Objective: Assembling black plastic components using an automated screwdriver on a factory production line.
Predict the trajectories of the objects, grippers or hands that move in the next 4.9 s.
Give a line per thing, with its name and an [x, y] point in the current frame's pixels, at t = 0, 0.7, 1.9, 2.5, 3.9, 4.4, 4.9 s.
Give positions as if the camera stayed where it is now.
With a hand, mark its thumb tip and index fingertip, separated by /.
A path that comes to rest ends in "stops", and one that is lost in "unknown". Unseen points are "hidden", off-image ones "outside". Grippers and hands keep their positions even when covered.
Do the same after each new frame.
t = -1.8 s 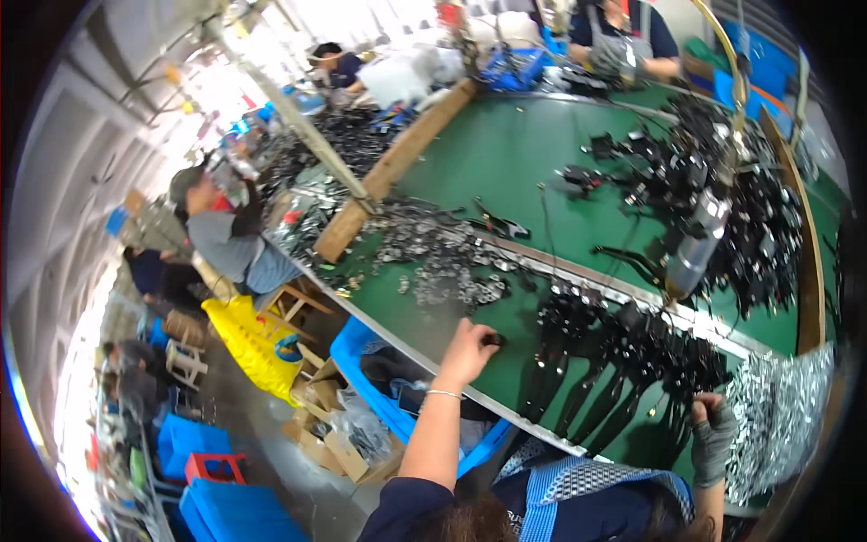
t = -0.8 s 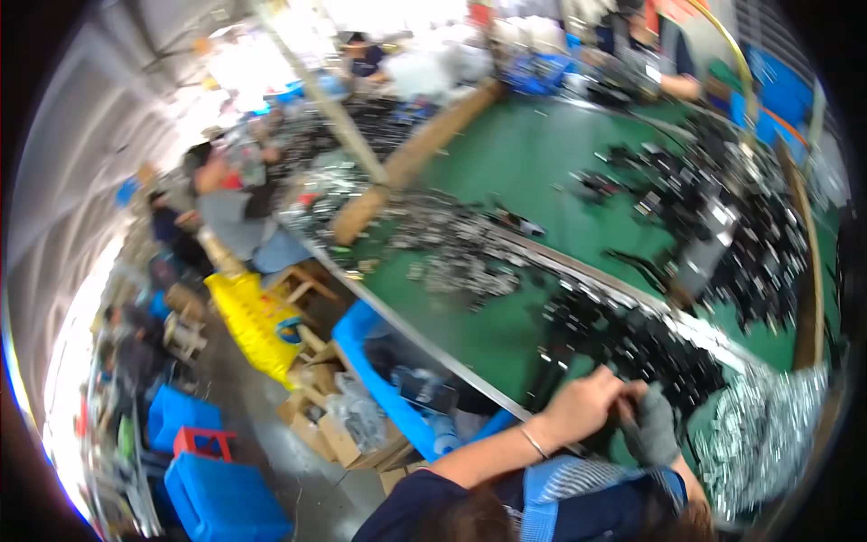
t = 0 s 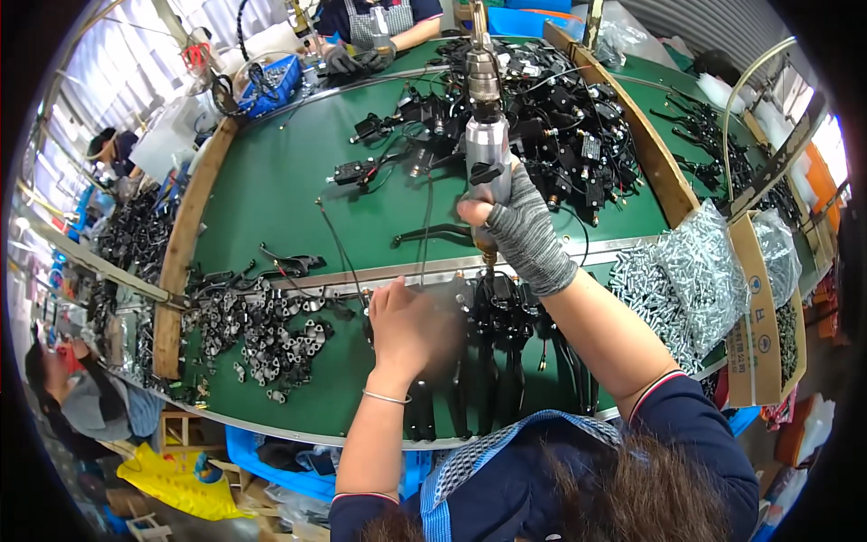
silver pneumatic screwdriver: [488, 169] [533, 154] [510, 198] [474, 193] [426, 129] stops
black brake lever assembly: hidden hidden [442, 348] [446, 354] [407, 338] stops
left hand: [442, 316]/[430, 298] [467, 307]/[458, 290] [458, 316]/[455, 297] [470, 323]/[467, 297] [327, 354]/[318, 355] [312, 375]/[307, 369] [347, 369]/[331, 363]
right hand: [464, 207]/[477, 165] [504, 186]/[514, 146] [475, 222]/[489, 193] [436, 226]/[447, 194] [616, 332]/[615, 325] [610, 316]/[609, 307] [616, 309]/[620, 299]

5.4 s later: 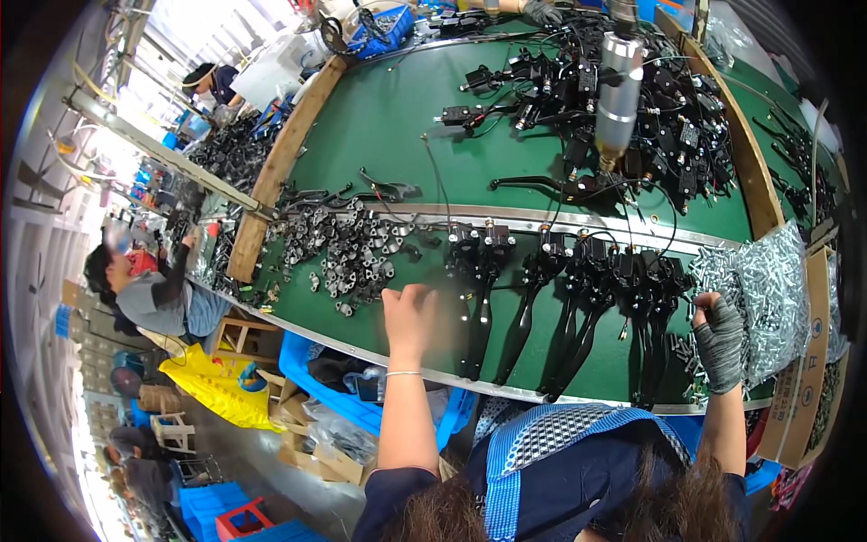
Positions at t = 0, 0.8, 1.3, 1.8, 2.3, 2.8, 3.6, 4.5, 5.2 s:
silver pneumatic screwdriver: [618, 98] [618, 98] [618, 98] [618, 98] [530, 95] [640, 125] [674, 157] [676, 127] [556, 103]
small black clamp: [465, 301] [584, 319] hidden hidden hidden hidden hidden hidden hidden
black brake lever assembly: [535, 276] [535, 276] [535, 276] [535, 276] hidden hidden [559, 290] [528, 275] [531, 281]
left hand: [431, 300]/[422, 288] [576, 331]/[580, 310] [584, 332]/[592, 312] [578, 328]/[590, 316] [587, 267]/[583, 246] [579, 269]/[572, 251] [577, 272]/[571, 253] [540, 251]/[534, 240] [425, 282]/[416, 289]
right hand: [702, 311]/[699, 305] [605, 325]/[599, 318] [609, 317]/[606, 311] [593, 324]/[600, 313] [537, 144]/[565, 94] [618, 140]/[637, 111] [634, 162]/[651, 138] [667, 163]/[669, 127] [688, 331]/[696, 311]

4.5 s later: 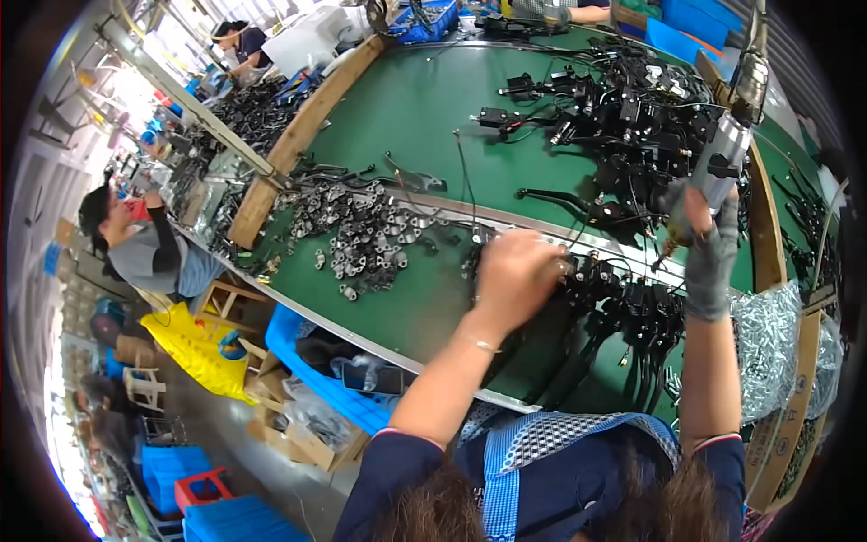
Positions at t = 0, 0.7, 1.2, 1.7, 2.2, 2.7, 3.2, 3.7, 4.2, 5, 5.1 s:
silver pneumatic screwdriver: [713, 173] [614, 129] [614, 129] [614, 129] [614, 129] [614, 129] [614, 129] [614, 129] [737, 184] [738, 222] [737, 224]
small black clamp: hidden hidden hidden [424, 303] [536, 304] hidden hidden hidden hidden hidden hidden
black brake lever assembly: hidden [578, 305] [578, 305] [578, 305] [578, 305] [578, 305] [578, 305] hidden hidden [595, 324] [594, 325]
silver screws: hidden hidden hidden hidden [676, 352] [669, 346] [643, 340] hidden hidden hidden hidden
left hand: [559, 265]/[555, 254] [434, 278]/[422, 284] [410, 303]/[402, 328] [425, 315]/[418, 299] [540, 313]/[533, 298] [624, 351]/[631, 334] [618, 350]/[627, 334] [607, 312]/[616, 294] [615, 311]/[617, 290] [608, 310]/[613, 290] [607, 308]/[613, 289]
right hand: [696, 204]/[702, 171] [680, 365]/[690, 347] [683, 350]/[687, 344] [691, 355]/[695, 346] [679, 368]/[678, 359] [676, 361]/[674, 349] [648, 354]/[645, 342] [651, 246]/[713, 192] [689, 186]/[702, 168] [687, 228]/[700, 202] [684, 232]/[694, 209]

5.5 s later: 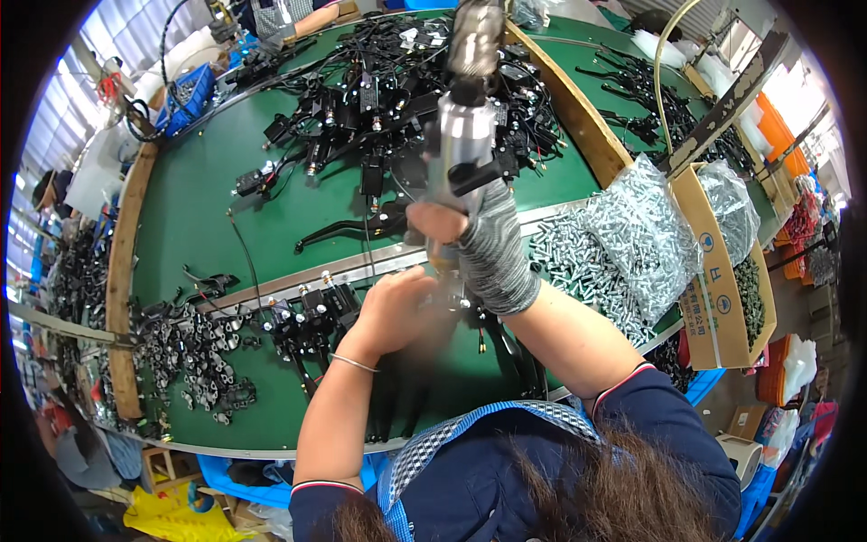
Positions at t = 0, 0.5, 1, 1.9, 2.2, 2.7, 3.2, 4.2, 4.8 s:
silver pneumatic screwdriver: [462, 163] [445, 192] [406, 166] stops
black brake lever assembly: [431, 336] [422, 343] [384, 337] [384, 337] [384, 337] [384, 337] [384, 337] [384, 337] hidden
left hand: [442, 311]/[440, 288] [453, 316]/[445, 294] [252, 368]/[245, 371] [280, 376]/[263, 371] [287, 375]/[272, 361] [264, 378]/[249, 378] [466, 340]/[461, 316] [493, 331]/[493, 313] [486, 285]/[478, 263]
right hand: [414, 210]/[436, 168] [417, 222]/[422, 196] [568, 242]/[566, 235] [560, 279]/[560, 269] [588, 269]/[591, 265] [568, 287]/[563, 279] [550, 289]/[551, 284] [514, 320]/[504, 311] [344, 229]/[378, 112]

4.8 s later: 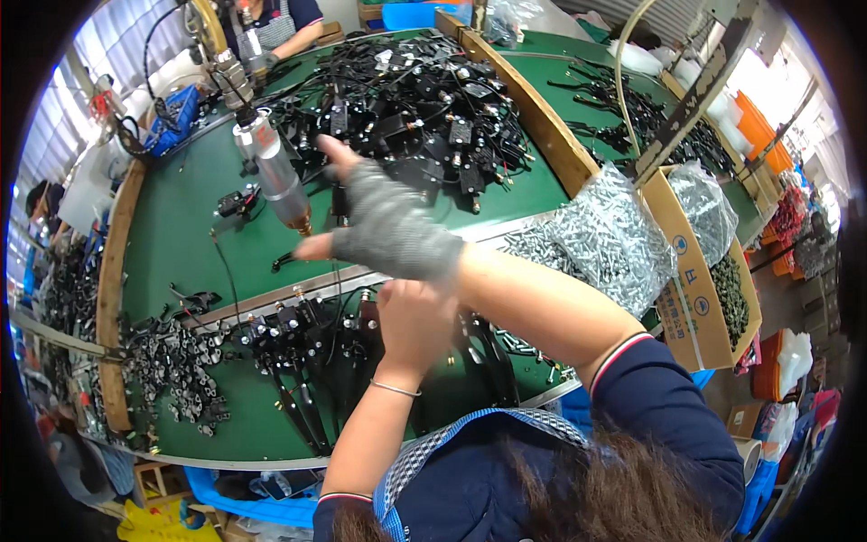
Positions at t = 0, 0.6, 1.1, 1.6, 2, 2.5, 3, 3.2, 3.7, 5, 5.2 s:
silver pneumatic screwdriver: [275, 171] [391, 136] [458, 161] [466, 173] [441, 178] [440, 197] [438, 191] [438, 197] [425, 152] stops
black brake lever assembly: hidden hidden hidden [441, 330] [444, 330] [448, 330] [449, 330] [451, 328] [393, 321] [360, 345] [360, 345]
left hand: [449, 302]/[440, 280] [452, 305]/[438, 291] [457, 304]/[443, 292] [454, 302]/[440, 291] [459, 307]/[439, 295] [463, 308]/[442, 295] [465, 306]/[445, 295] [458, 304]/[444, 299] [391, 292]/[381, 280] [254, 432]/[224, 416] [258, 427]/[244, 411]
right hand: [302, 254]/[331, 141] [370, 156]/[379, 119] [424, 201]/[434, 155] [433, 200]/[439, 159] [407, 216]/[419, 162] [404, 227]/[412, 181] [408, 228]/[413, 192] [407, 234]/[411, 194] [488, 261]/[500, 217] [544, 289]/[538, 281] [551, 287]/[547, 281]

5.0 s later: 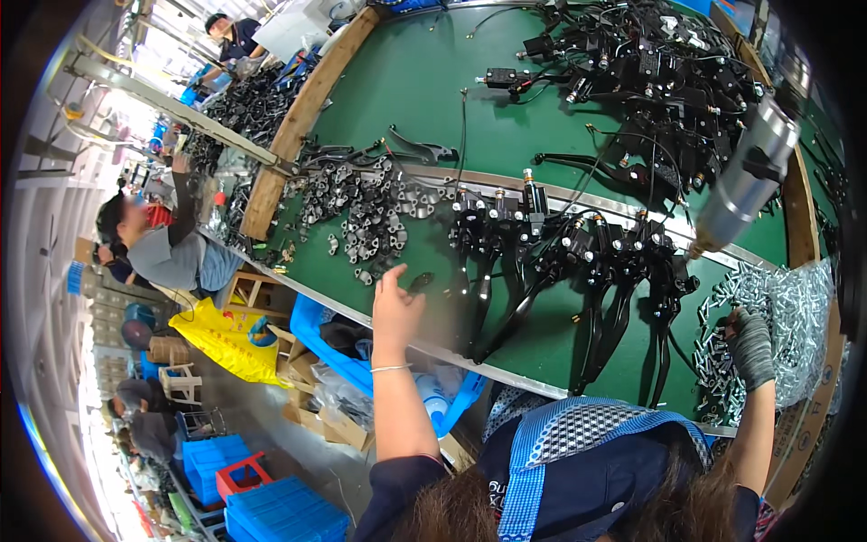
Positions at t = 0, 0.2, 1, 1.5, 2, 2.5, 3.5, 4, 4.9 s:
small black clamp: [420, 283] [421, 282] [449, 264] hidden hidden hidden hidden hidden hidden
silver screws: hidden hidden hidden [713, 315] [693, 323] [699, 288] hidden hidden hidden
left hand: [418, 297]/[396, 267] [426, 295]/[421, 273] [457, 271]/[445, 257] [666, 331]/[670, 313] [674, 334]/[678, 321] [676, 301]/[680, 282] [686, 294]/[679, 275] [681, 295]/[676, 278] [683, 296]/[680, 272]
right hand: [732, 331]/[733, 320] [739, 334]/[740, 326] [717, 311]/[720, 302] [716, 334]/[716, 318] [702, 333]/[700, 324] [700, 305]/[707, 293] [737, 187]/[749, 150] [732, 210]/[741, 170] [707, 210]/[715, 172]

